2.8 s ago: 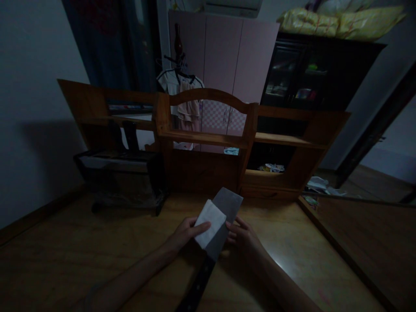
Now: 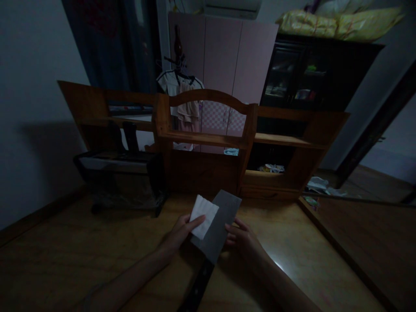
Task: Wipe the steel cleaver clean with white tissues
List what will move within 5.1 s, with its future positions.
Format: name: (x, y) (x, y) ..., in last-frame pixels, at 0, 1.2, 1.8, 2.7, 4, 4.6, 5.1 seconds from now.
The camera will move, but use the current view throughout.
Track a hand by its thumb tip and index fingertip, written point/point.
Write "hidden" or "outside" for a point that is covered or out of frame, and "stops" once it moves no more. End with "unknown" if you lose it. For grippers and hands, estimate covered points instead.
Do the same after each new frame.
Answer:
folded white tissue: (203, 217) (205, 216) (199, 213) (207, 217) (210, 221) (210, 225) (210, 228)
left hand: (204, 216)/(206, 219) (204, 216)/(205, 222) (202, 214)/(203, 218) (207, 215)/(209, 215) (209, 221)/(211, 225) (209, 224)/(211, 231) (210, 227)/(211, 235)

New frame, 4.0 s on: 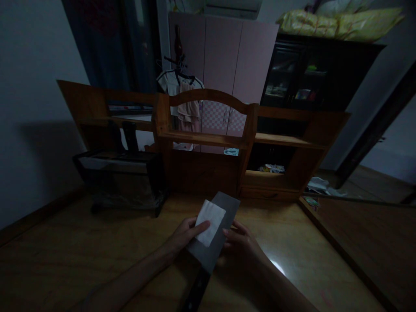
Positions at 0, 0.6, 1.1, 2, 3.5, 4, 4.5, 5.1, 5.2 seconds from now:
steel cleaver with black handle: (208, 247) (209, 248) (210, 249) (208, 248) (209, 245) (212, 241) stops
folded white tissue: (210, 222) (210, 226) (210, 229) (210, 223) (204, 218) (206, 218) (213, 215) (208, 250) (210, 254)
left hand: (210, 222)/(212, 225) (209, 225)/(212, 232) (210, 228)/(211, 235) (209, 223)/(210, 230) (204, 216)/(206, 225) (206, 218)/(208, 226) (200, 226)/(213, 211) (213, 258)/(216, 242) (214, 257)/(214, 248)
right hand: (226, 230)/(220, 220) (226, 231)/(220, 221) (226, 232)/(221, 223) (225, 232)/(220, 221) (228, 230)/(223, 230) (229, 224)/(225, 221) (229, 226)/(226, 223) (231, 230)/(231, 229) (231, 230)/(233, 230)

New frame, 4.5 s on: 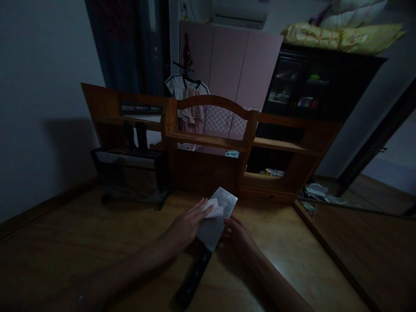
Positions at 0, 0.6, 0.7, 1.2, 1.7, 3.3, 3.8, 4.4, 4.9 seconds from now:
steel cleaver with black handle: (211, 233) (212, 233) (212, 233) (213, 232) (213, 232) hidden (212, 233) (225, 233) (231, 245)
folded white tissue: (212, 209) (206, 238) (207, 241) (220, 248) (209, 263) (208, 246) (220, 241) (238, 219) (227, 205)
left hand: (199, 218)/(212, 205) (210, 246)/(213, 233) (211, 245)/(211, 237) (222, 256)/(222, 255) (210, 246)/(221, 238) (196, 268)/(211, 246) (210, 254)/(227, 240) (239, 225)/(244, 216) (231, 212)/(234, 204)

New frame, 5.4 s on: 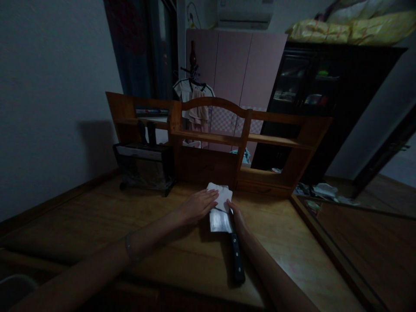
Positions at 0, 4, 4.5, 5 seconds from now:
steel cleaver with black handle: (223, 225) (197, 217) stops
folded white tissue: (220, 197) (197, 194) (197, 196) (202, 195)
left hand: (216, 205)/(221, 196) (194, 191)/(201, 189) (195, 196)/(201, 193) (196, 193)/(204, 190)
right hand: (227, 200)/(222, 199) (199, 194)/(189, 179) (204, 195)/(208, 185) (211, 192)/(215, 186)

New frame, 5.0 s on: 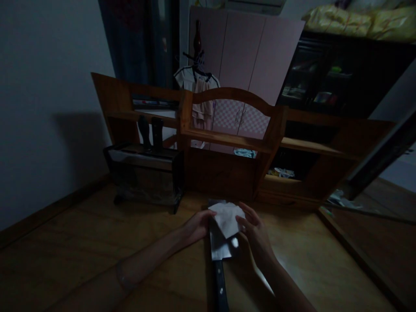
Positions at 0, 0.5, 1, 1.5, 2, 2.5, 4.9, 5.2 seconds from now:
steel cleaver with black handle: (222, 245) (223, 243) (222, 244) (225, 246) (225, 247) (224, 236) (222, 238) (225, 246)
folded white tissue: (227, 218) (250, 208) (224, 214) (229, 212) (231, 210) (226, 210) (234, 207) (228, 208)
left hand: (217, 214)/(227, 209) (223, 221)/(214, 195) (213, 202)/(226, 207) (226, 242)/(232, 214) (225, 238)/(229, 212) (223, 238)/(229, 216) (220, 240)/(228, 216) (225, 247)/(231, 213)
right hand: (241, 216)/(241, 204) (258, 210)/(259, 207) (223, 232)/(213, 216) (229, 228)/(217, 214) (231, 226)/(221, 213) (228, 229)/(222, 210) (233, 217)/(229, 203) (230, 224)/(223, 208)

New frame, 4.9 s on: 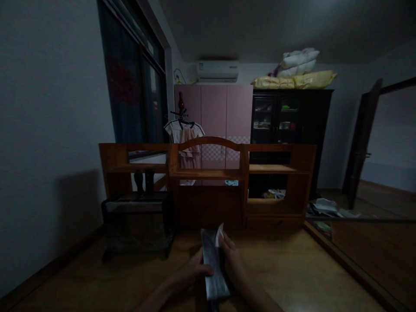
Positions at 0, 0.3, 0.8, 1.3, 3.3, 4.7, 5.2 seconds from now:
steel cleaver with black handle: (213, 273) (216, 280) (217, 280) (217, 279) (214, 280) (211, 281) (215, 280)
folded white tissue: (220, 236) (215, 238) (220, 236) (222, 234) (218, 236) (208, 245) (226, 234)
right hand: (220, 246)/(215, 233) (219, 256)/(210, 239) (222, 246)/(218, 234) (222, 243)/(218, 232) (225, 250)/(216, 233) (215, 265)/(203, 244) (231, 248)/(225, 230)

